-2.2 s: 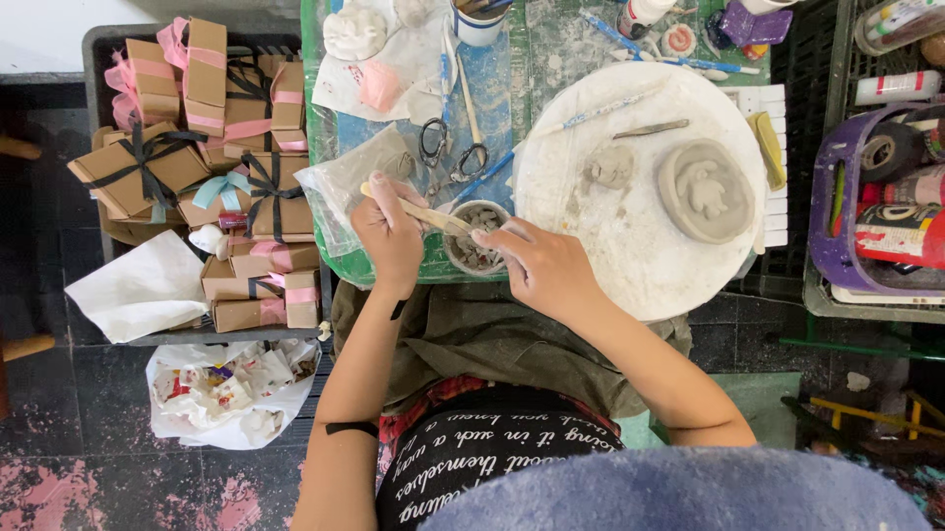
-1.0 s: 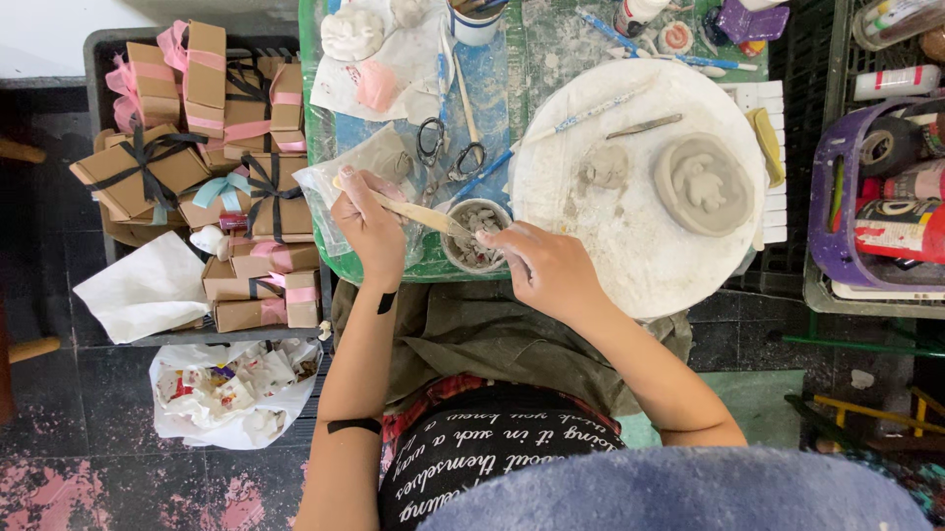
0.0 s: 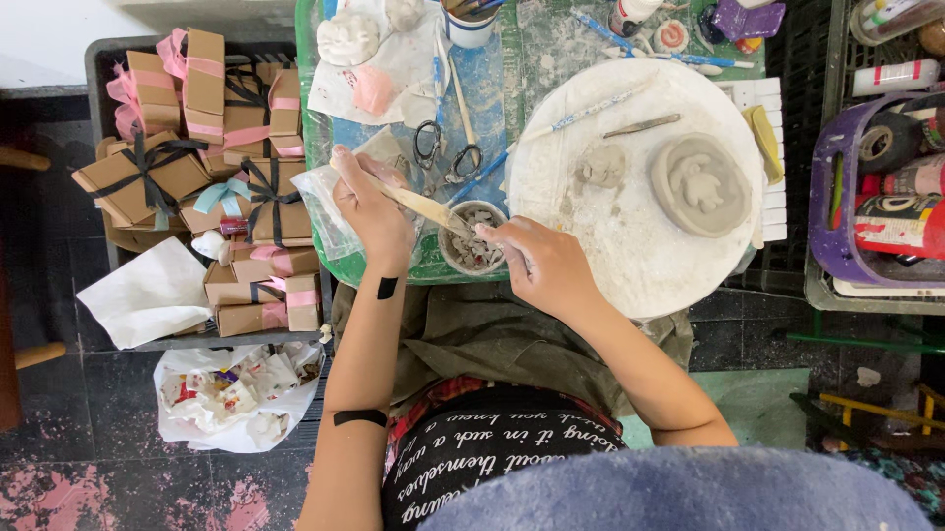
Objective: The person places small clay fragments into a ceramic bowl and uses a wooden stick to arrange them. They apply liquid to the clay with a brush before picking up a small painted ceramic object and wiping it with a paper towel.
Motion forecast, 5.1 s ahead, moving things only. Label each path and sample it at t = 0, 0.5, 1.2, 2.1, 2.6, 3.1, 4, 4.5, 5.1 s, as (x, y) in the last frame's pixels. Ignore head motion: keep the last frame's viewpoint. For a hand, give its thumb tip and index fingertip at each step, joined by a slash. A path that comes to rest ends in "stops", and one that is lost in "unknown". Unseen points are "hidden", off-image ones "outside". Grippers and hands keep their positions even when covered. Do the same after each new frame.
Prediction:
flat wooden modeling tool: (411, 199) (393, 190) (384, 191) (388, 195) (432, 204) (375, 201) (406, 228) (403, 204) (377, 199)
left hand: (337, 154)/(380, 180) (317, 148)/(359, 174) (308, 155)/(357, 179) (311, 164)/(357, 184) (379, 169)/(417, 190) (312, 176)/(364, 196) (357, 212)/(393, 221) (350, 168)/(387, 190) (321, 172)/(357, 186)
right hand: (507, 244)/(484, 233) (506, 248)/(487, 236) (504, 244)/(486, 232) (505, 243)/(485, 232) (501, 237)/(481, 224) (505, 245)/(486, 230) (523, 260)/(513, 247) (521, 267)/(496, 246) (501, 249)/(510, 241)

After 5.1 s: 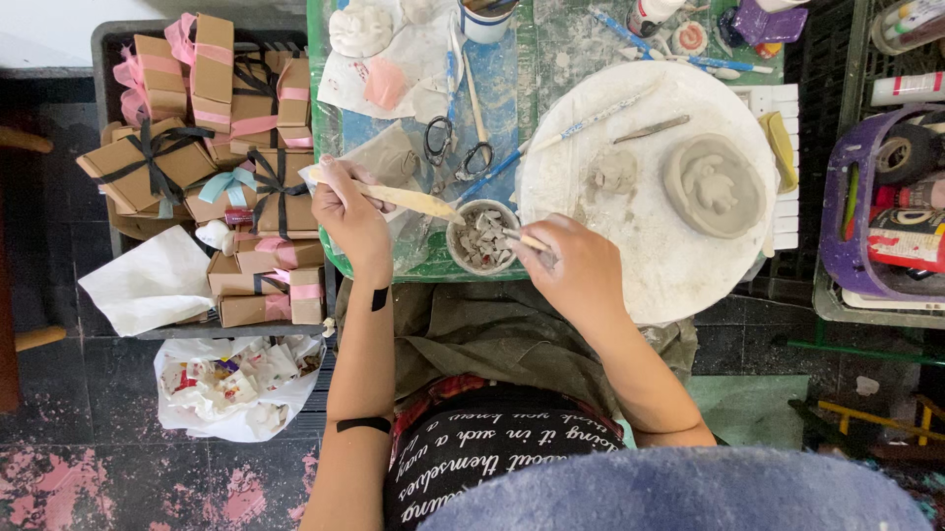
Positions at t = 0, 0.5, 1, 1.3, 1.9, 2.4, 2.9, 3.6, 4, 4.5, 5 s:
flat wooden modeling tool: (387, 193) (408, 210) (415, 218) (398, 199) (417, 217) (431, 221) (407, 195) (445, 195) (451, 202) (383, 196) (427, 131)
wire loop tool with wooden handle: (529, 240) (504, 237) (506, 244) (500, 233) (504, 227) (507, 233) (506, 237) (520, 261) (517, 253) (530, 231) (576, 239)
left hand: (332, 165)/(367, 179) (358, 182)/(391, 196) (357, 179)/(394, 202) (349, 177)/(380, 191) (397, 189)/(409, 201) (444, 222)/(439, 211) (407, 201)/(420, 184) (450, 217)/(452, 190) (463, 227)/(465, 202) (408, 213)/(406, 201) (431, 163)/(421, 160)
right hand: (511, 247)/(520, 240) (483, 245)/(490, 231) (488, 251)/(487, 254) (494, 236)/(482, 225) (486, 233)/(490, 218) (490, 241)/(500, 229) (489, 244)/(491, 229) (523, 268)/(510, 244) (518, 257)/(508, 234) (529, 238)/(525, 221) (588, 258)/(578, 228)

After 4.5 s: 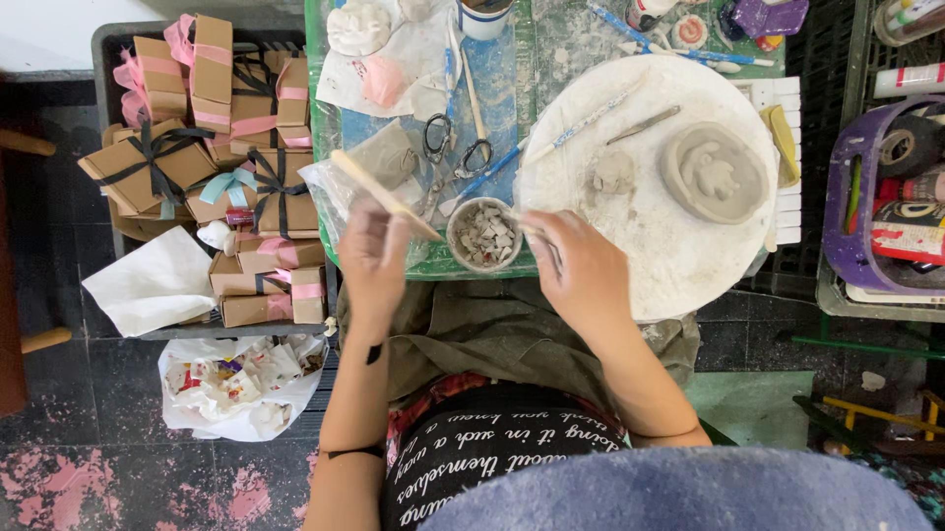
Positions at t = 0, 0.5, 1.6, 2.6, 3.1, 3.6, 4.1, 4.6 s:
flat wooden modeling tool: (384, 196) (426, 131) (471, 108) stops
wire loop tool with wooden handle: (532, 230) (577, 238) (531, 135) (470, 80) (456, 78) stops
blue sculpting tool with white tips: (490, 171) (490, 171) (490, 171) (429, 156) (548, 194) (637, 224) (754, 291) (709, 284)
small bowl of clay fragments: (484, 235) (484, 235) (484, 235) (484, 235) (479, 238) (463, 231) (633, 274) (630, 275)
left hand: (409, 213)/(407, 201) (431, 163)/(421, 160) (434, 192)/(426, 168) (384, 197)/(382, 189) (503, 270)/(471, 217) (495, 256)/(441, 194) (630, 321)/(631, 223) (630, 324)/(625, 224)
right hand: (530, 238)/(526, 220) (589, 258)/(579, 227) (542, 168)/(525, 154) (491, 116)/(495, 98) (600, 123)/(587, 157) (741, 148)/(703, 217) (872, 299)/(785, 316) (723, 277)/(687, 292)

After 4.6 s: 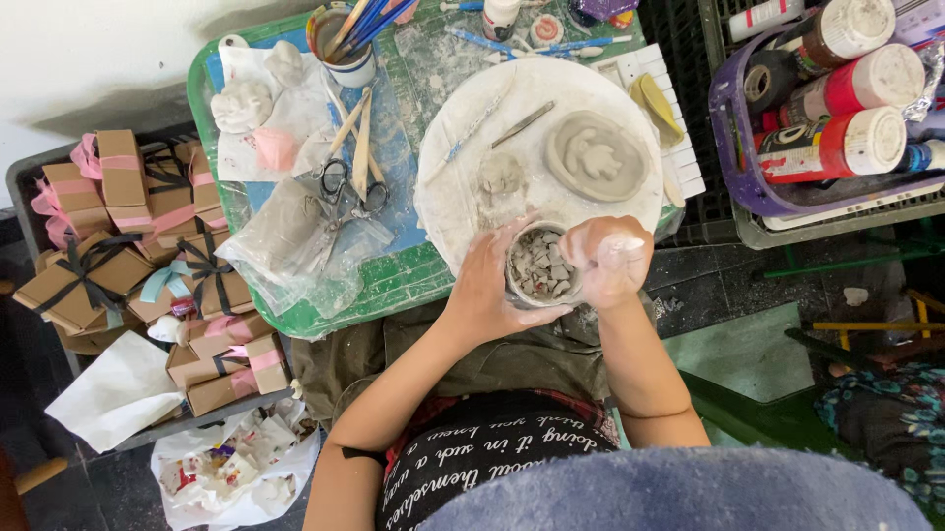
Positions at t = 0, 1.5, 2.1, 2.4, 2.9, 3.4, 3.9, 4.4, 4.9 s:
blue sculpting tool with white tips: (602, 257) (589, 254) (607, 257) (595, 257) (606, 266) (605, 263) (561, 278) (543, 279) (626, 258)
right hand: (613, 246)/(598, 267) (599, 228)/(584, 265) (652, 236)/(627, 266) (612, 237)/(607, 275) (640, 246)/(615, 277) (630, 241)/(607, 278) (552, 263)/(562, 295) (523, 264)/(537, 289) (668, 242)/(652, 273)

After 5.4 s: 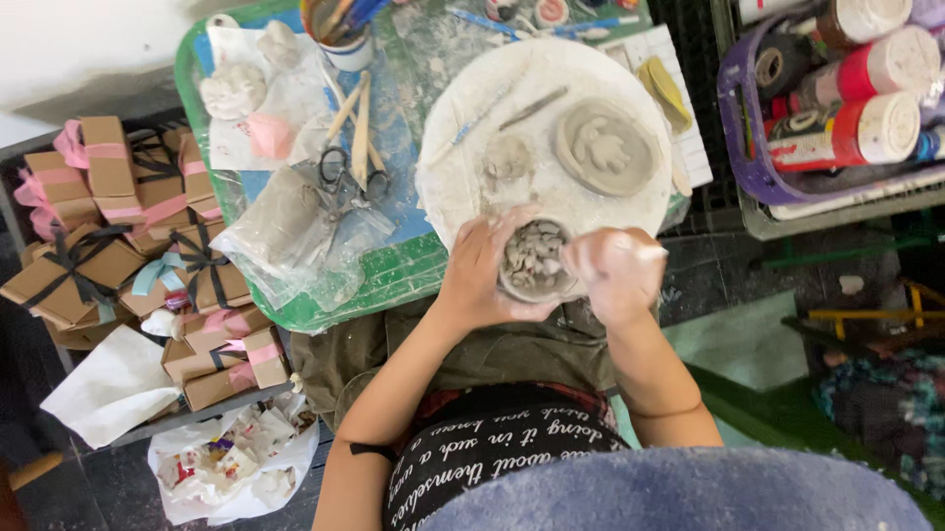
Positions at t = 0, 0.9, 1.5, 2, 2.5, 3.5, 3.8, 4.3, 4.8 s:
blue sculpting tool with white tips: (602, 260) (399, 260) (401, 260) (412, 246) (397, 257) (385, 263) (404, 253) (396, 257) (383, 253)
small bowl of clay fragments: (536, 258) (390, 268) (387, 266) (390, 269) stops
left hand: (557, 305)/(519, 212) (432, 284)/(352, 237) (429, 280)/(350, 237) (432, 289)/(354, 241) (435, 287)/(358, 240) (426, 272)/(364, 234) (436, 280)/(363, 236) stops
right hand: (615, 242)/(609, 276) (393, 238)/(413, 269) (393, 246)/(411, 275) (379, 232)/(395, 264) (373, 237)/(391, 272) (368, 245)/(396, 268) (389, 232)/(400, 264) (376, 238)/(400, 260) (358, 230)/(381, 250)

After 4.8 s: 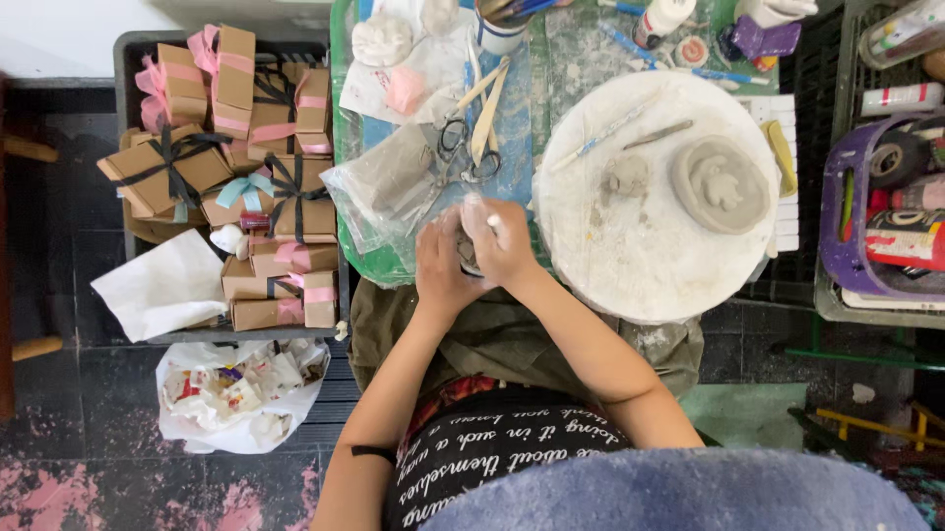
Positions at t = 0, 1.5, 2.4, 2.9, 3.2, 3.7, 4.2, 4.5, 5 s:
blue sculpting tool with white tips: (486, 226) (513, 238) (501, 230) (502, 236) (515, 229) (524, 219) (516, 224) (510, 223) (502, 224)
right hand: (475, 198)/(481, 224) (510, 205)/(510, 241) (499, 213)/(507, 239) (496, 215)/(502, 244) (507, 202)/(506, 237) (513, 197)/(511, 236) (508, 195)/(503, 233) (488, 194)/(491, 226) (501, 201)/(499, 237)

